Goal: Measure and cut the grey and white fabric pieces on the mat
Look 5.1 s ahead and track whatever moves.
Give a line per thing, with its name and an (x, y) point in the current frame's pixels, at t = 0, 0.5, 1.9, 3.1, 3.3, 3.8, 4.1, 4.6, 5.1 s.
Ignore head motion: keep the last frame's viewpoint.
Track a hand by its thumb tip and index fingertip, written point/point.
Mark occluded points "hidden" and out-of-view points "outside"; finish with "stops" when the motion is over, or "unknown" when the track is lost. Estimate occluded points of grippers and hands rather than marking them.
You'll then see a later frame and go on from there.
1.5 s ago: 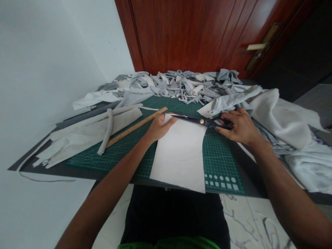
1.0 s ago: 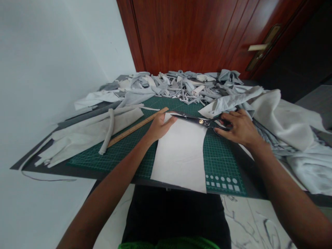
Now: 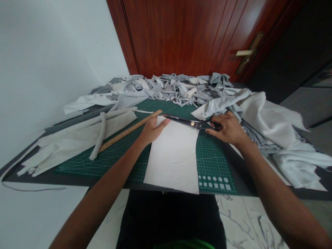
black tailor's scissors: (194, 124) (193, 123) (187, 128) (189, 127) (195, 117) (243, 106) (223, 106) (201, 113) (196, 120)
white rectangular fabric piece: (173, 155) (173, 155) (172, 156) (173, 155) (170, 152) (169, 151) (170, 152) (170, 147) (171, 145)
left hand: (170, 119)/(167, 124) (171, 119)/(171, 120) (166, 121)/(169, 121) (169, 128)/(167, 131) (169, 124)/(168, 125) (168, 124)/(167, 126) (168, 125)/(167, 125) (165, 120)/(165, 122) (168, 122)/(165, 120)
right hand: (205, 129)/(212, 129) (205, 130)/(210, 127) (197, 134)/(203, 135) (197, 133)/(203, 133) (200, 126)/(207, 129) (240, 108)/(227, 120) (218, 114)/(215, 122) (202, 124)/(206, 127) (201, 127)/(207, 130)

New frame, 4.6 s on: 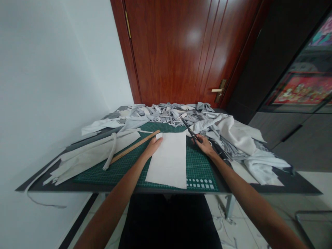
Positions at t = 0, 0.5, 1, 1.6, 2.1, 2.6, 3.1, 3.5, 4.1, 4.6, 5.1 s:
black tailor's scissors: (190, 131) (187, 137) (181, 142) (188, 138) (184, 143) (187, 141) (185, 142) stops
white rectangular fabric piece: (169, 159) (169, 157) (169, 156) (167, 158) (164, 164) (165, 168) (165, 167) (165, 168) stops
left hand: (164, 137)/(164, 139) (166, 139)/(164, 138) (163, 135)/(161, 134) (163, 138)/(161, 136) (166, 139)/(163, 140) (166, 140)/(166, 141) (167, 142)/(167, 140) (167, 143)/(169, 142) stops
right hand: (192, 139)/(196, 142) (191, 142)/(196, 144) (190, 146)/(194, 145) (195, 142)/(197, 140) (192, 147)/(195, 143) (195, 145)/(197, 141) (193, 145)/(196, 142) stops

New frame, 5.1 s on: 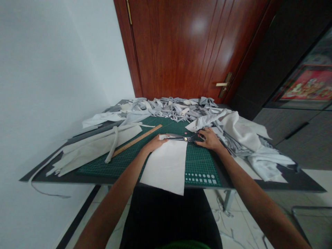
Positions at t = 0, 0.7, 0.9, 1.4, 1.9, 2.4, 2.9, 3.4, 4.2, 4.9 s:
black tailor's scissors: (186, 139) (186, 139) (186, 139) (186, 139) (186, 139) (186, 139) (185, 139) (186, 138) (192, 129) (197, 126)
right hand: (195, 141)/(199, 138) (195, 141)/(200, 139) (195, 141)/(200, 139) (195, 141)/(200, 139) (194, 141)/(199, 140) (194, 141)/(199, 140) (194, 141)/(199, 140) (194, 141)/(199, 140) (198, 136)/(203, 138) (198, 135)/(204, 135)

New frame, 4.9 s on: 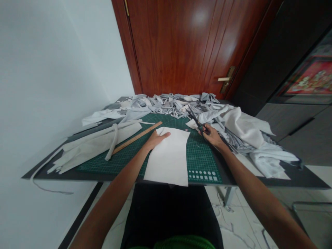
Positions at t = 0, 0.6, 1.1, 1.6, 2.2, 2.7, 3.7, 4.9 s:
black tailor's scissors: (198, 122) (193, 129) (189, 133) stops
white rectangular fabric piece: (169, 156) (169, 155) (170, 155) (168, 158) (167, 159) (167, 161) stops
left hand: (170, 134)/(167, 132) (169, 132)/(167, 135) (171, 134)/(171, 133) (170, 136)/(171, 134) (170, 138)/(174, 135) stops

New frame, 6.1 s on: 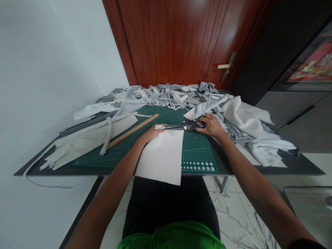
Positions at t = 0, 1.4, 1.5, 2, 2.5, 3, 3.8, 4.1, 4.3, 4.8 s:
black tailor's scissors: (186, 128) (198, 112) (197, 112) (189, 124) (189, 126) (188, 128) (185, 128) stops
white rectangular fabric piece: (162, 155) (161, 135) (153, 120) (169, 127) (168, 131) stops
left hand: (167, 131)/(169, 127) (153, 115)/(150, 115) (148, 112)/(142, 114) (171, 130)/(168, 134) (171, 130)/(173, 127) (172, 132)/(173, 128) (171, 132)/(171, 130) (170, 132)/(171, 129) (171, 131)/(171, 129) (170, 131)/(168, 130)
right hand: (195, 129)/(199, 125) (202, 120)/(209, 120) (201, 120)/(208, 120) (197, 128)/(201, 124) (198, 129)/(200, 124) (197, 130)/(199, 124) (194, 130)/(198, 127) stops

